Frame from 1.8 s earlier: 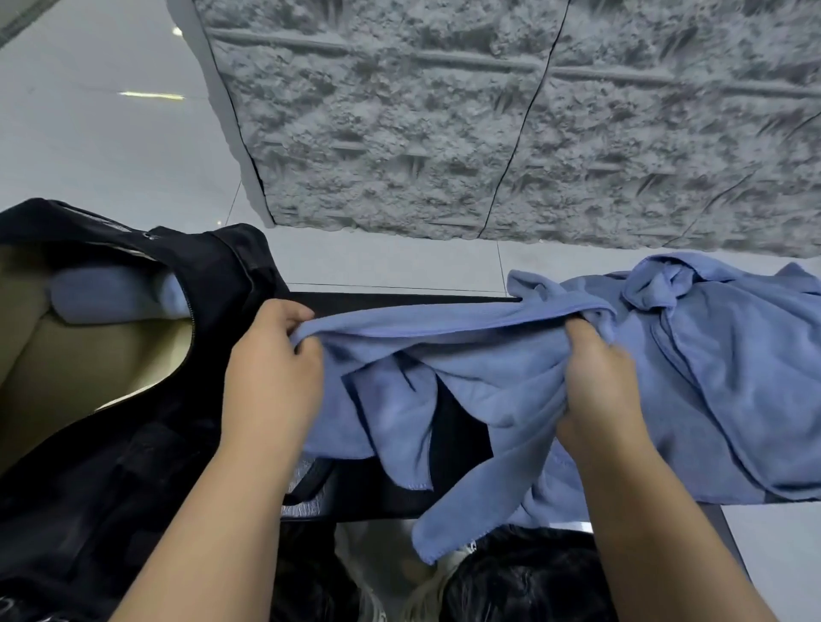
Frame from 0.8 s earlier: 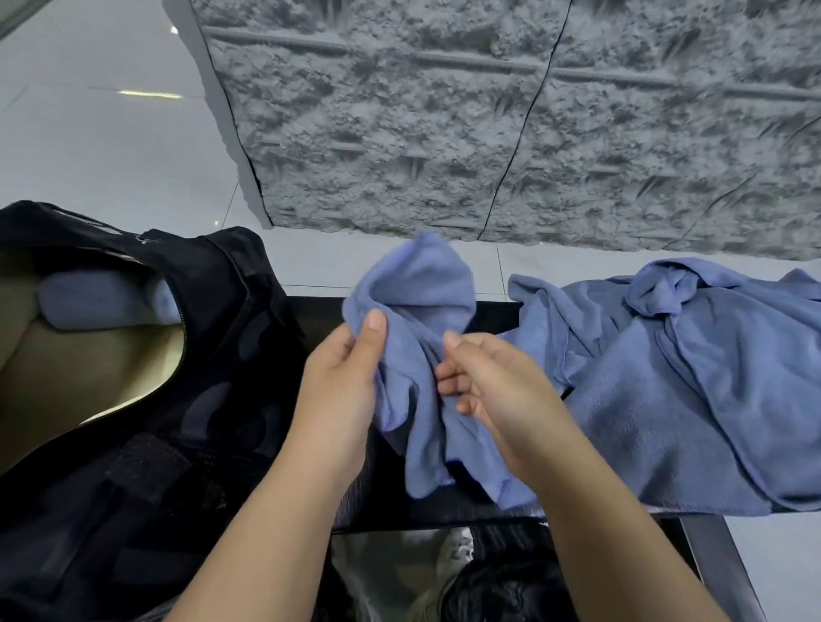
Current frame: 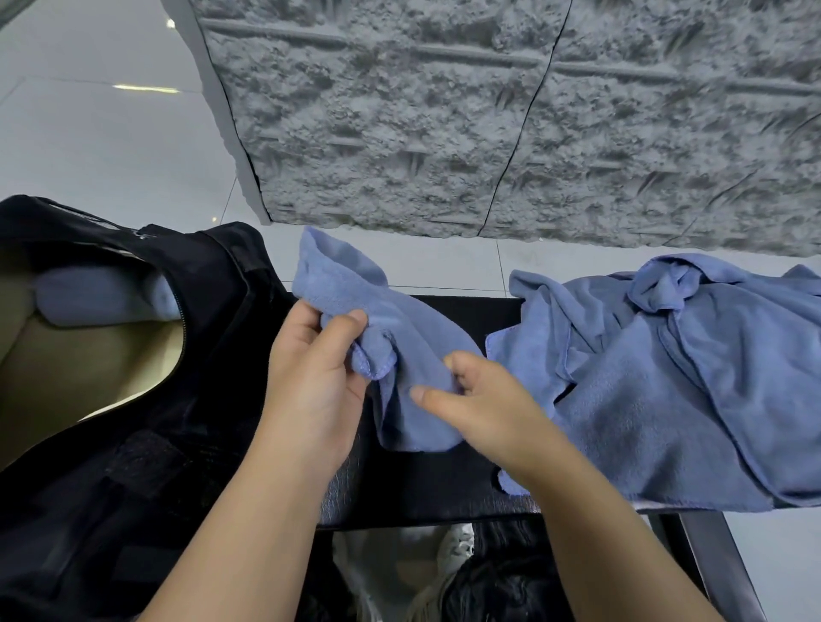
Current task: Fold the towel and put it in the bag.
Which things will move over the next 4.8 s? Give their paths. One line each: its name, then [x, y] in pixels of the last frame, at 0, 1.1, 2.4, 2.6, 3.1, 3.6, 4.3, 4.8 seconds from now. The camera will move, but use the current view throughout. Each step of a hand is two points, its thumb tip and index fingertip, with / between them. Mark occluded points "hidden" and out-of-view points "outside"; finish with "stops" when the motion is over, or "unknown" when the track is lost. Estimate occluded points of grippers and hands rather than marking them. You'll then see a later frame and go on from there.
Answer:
blue towel: [391, 344] [415, 361] [417, 371] [459, 369] [500, 436] [559, 499] hidden outside
left hand: [364, 314]/[371, 299] [435, 354]/[406, 373] [432, 370]/[414, 369] [434, 387]/[364, 391] [341, 425]/[304, 397] [185, 436]/[135, 412] unknown
right hand: [407, 385]/[442, 397] [437, 341]/[450, 340] [454, 334]/[446, 352] [553, 284]/[530, 291] [732, 287]/[711, 312] outside unknown

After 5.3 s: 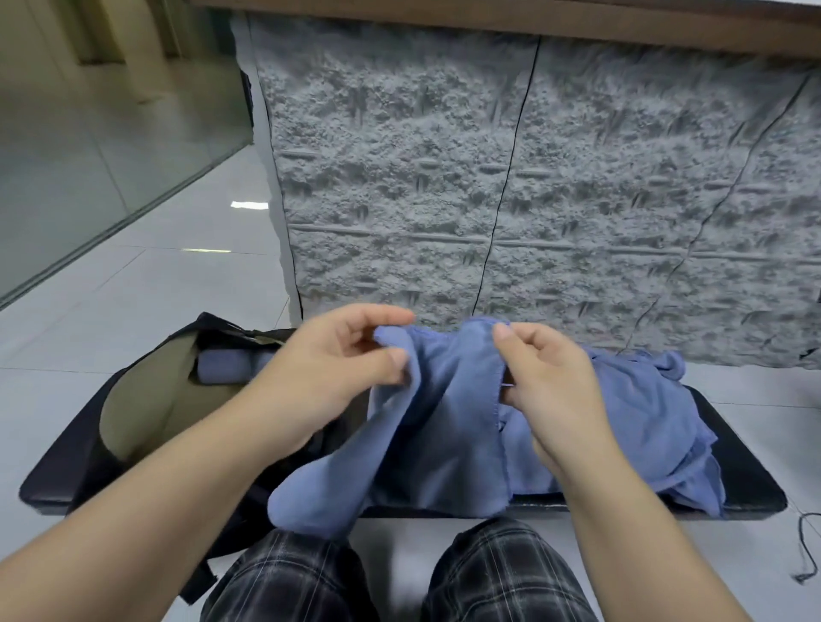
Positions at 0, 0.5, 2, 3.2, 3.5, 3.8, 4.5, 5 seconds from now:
blue towel: [430, 423] [418, 448] [426, 457] [411, 438] [414, 482] [410, 519] [405, 442] [400, 433]
left hand: [403, 357]/[417, 324] [417, 367]/[426, 364] [369, 390]/[368, 393] [344, 394]/[364, 389] [357, 415]/[363, 389] [361, 447]/[355, 442] [367, 354]/[362, 356] [374, 363]/[366, 347]
right hand: [492, 325]/[484, 337] [441, 370]/[432, 369] [461, 375]/[457, 366] [501, 388]/[489, 387] [505, 399]/[499, 405] [482, 433]/[477, 436] [461, 363]/[455, 364] [437, 359]/[440, 353]

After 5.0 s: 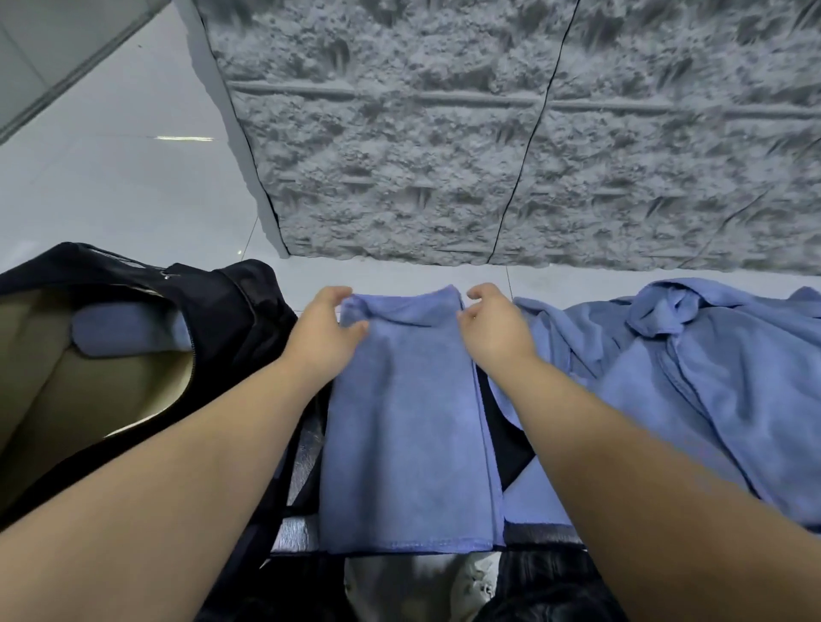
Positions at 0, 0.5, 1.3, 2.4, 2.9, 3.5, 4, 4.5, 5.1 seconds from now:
left hand: [363, 318]/[351, 290] [406, 530]/[382, 441] [306, 590]/[359, 497] [337, 520]/[354, 508] [357, 493]/[358, 486] [298, 526]/[342, 508] [331, 530]/[350, 504] [346, 495]/[374, 466] [355, 550]/[363, 501]
right hand: [464, 307]/[468, 294] [465, 452]/[487, 460] [487, 476]/[488, 480] [429, 607]/[423, 550] [449, 503]/[448, 490] [469, 492]/[456, 493] [471, 498]/[446, 475] [467, 488]/[456, 491] [482, 465]/[458, 449]

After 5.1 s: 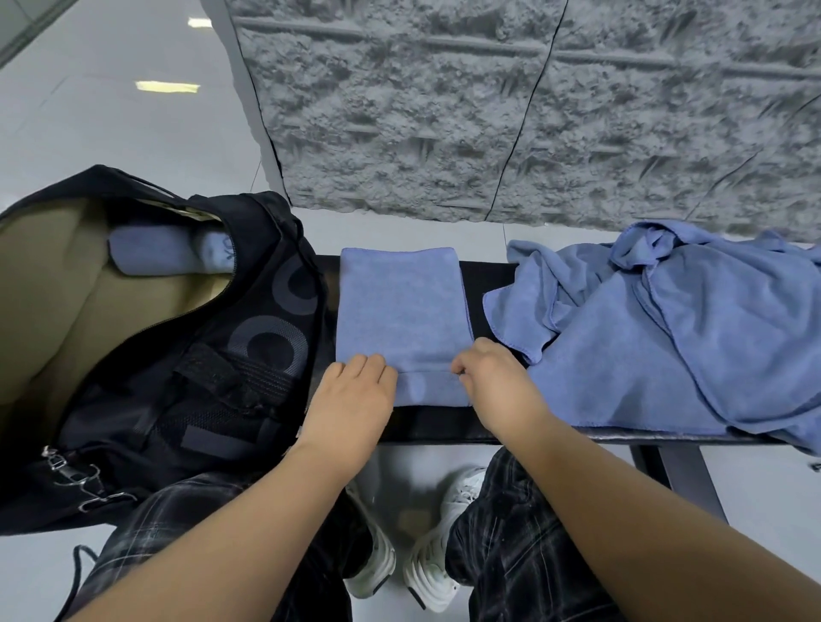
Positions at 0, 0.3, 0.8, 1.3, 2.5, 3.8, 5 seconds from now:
blue towel: [403, 331] [403, 326] [412, 351] [418, 356] [414, 376] [405, 324] [201, 181]
left hand: [366, 441]/[374, 401] [365, 407]/[371, 389] [402, 380]/[403, 378] [406, 401]/[402, 369] [404, 385]/[400, 365] [361, 316]/[331, 297] [143, 217]/[140, 181]
right hand: [476, 376]/[456, 365] [440, 421]/[437, 379] [443, 376]/[443, 383] [451, 373]/[457, 379] [433, 378]/[433, 362] [425, 343]/[415, 307] [163, 217]/[203, 177]

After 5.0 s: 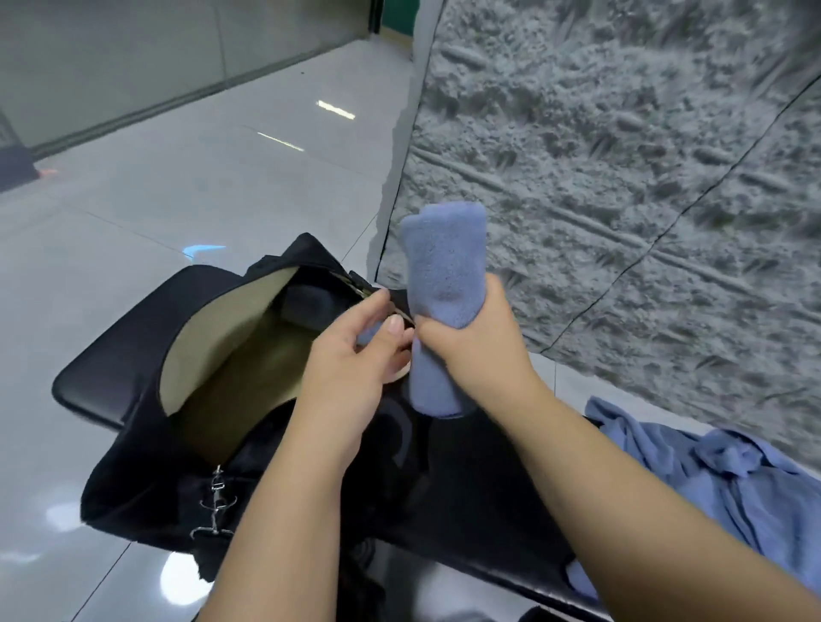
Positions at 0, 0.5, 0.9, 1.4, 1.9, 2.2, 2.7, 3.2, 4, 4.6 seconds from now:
blue towel: [445, 301] [351, 278] [323, 318] [332, 332] [324, 329] [326, 329] [330, 329] [337, 331] [323, 334] [323, 334]
blue towel: [770, 507] [770, 507] [770, 507] [770, 507] [770, 507] [770, 507] [770, 507] [770, 507] [770, 507] outside
left hand: [400, 316]/[399, 285] [280, 308]/[281, 271] [248, 312]/[234, 248] [259, 315]/[238, 248] [257, 310]/[237, 250] [273, 311]/[258, 251] [310, 369]/[313, 321] [316, 371]/[316, 320] [445, 334]/[453, 319] [592, 463]/[597, 429]
right hand: [410, 319]/[441, 296] [331, 289]/[357, 270] [346, 347]/[340, 309] [340, 359]/[339, 314] [323, 340]/[333, 344] [341, 334]/[336, 319] [352, 346]/[347, 314] [347, 369]/[351, 321] [496, 378]/[482, 353] [699, 499]/[704, 478]

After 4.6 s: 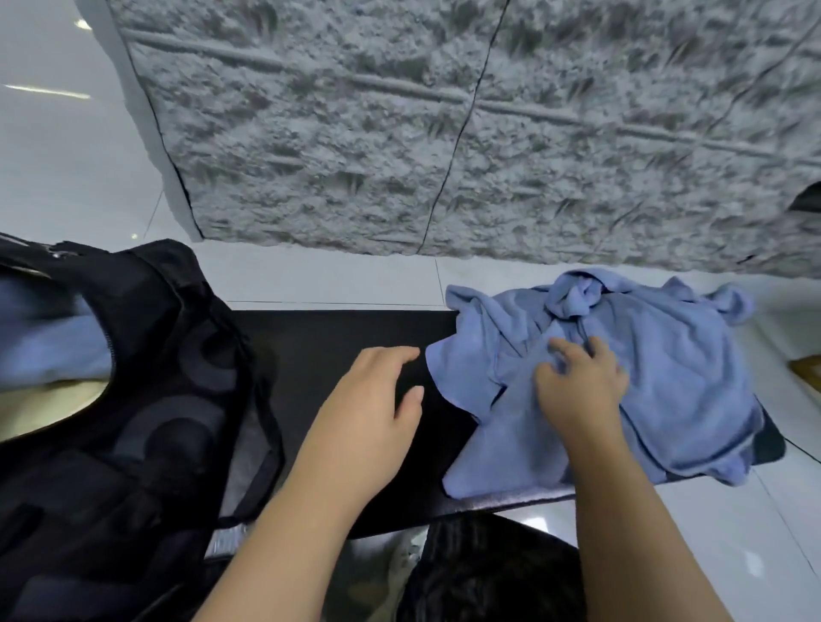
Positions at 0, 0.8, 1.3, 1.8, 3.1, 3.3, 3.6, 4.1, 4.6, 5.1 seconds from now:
blue towel: [654, 365] [541, 321] [486, 318] [448, 317] [361, 332] [364, 336] [359, 337] stops
left hand: [419, 380]/[421, 337] [395, 384]/[413, 332] [313, 357]/[309, 364] [393, 386]/[376, 282] [301, 322]/[311, 324] [328, 324]/[319, 288] [373, 331]/[352, 306] [377, 348]/[392, 344] [372, 341]/[387, 327] [371, 340]/[366, 343]
right hand: [549, 360]/[553, 335] [400, 367]/[387, 374] [472, 338]/[460, 341] [392, 356]/[386, 353] [419, 348]/[430, 357] [417, 319]/[432, 360] [405, 318]/[413, 347] [388, 334]/[373, 329] [377, 348]/[354, 331] [361, 363]/[351, 341]

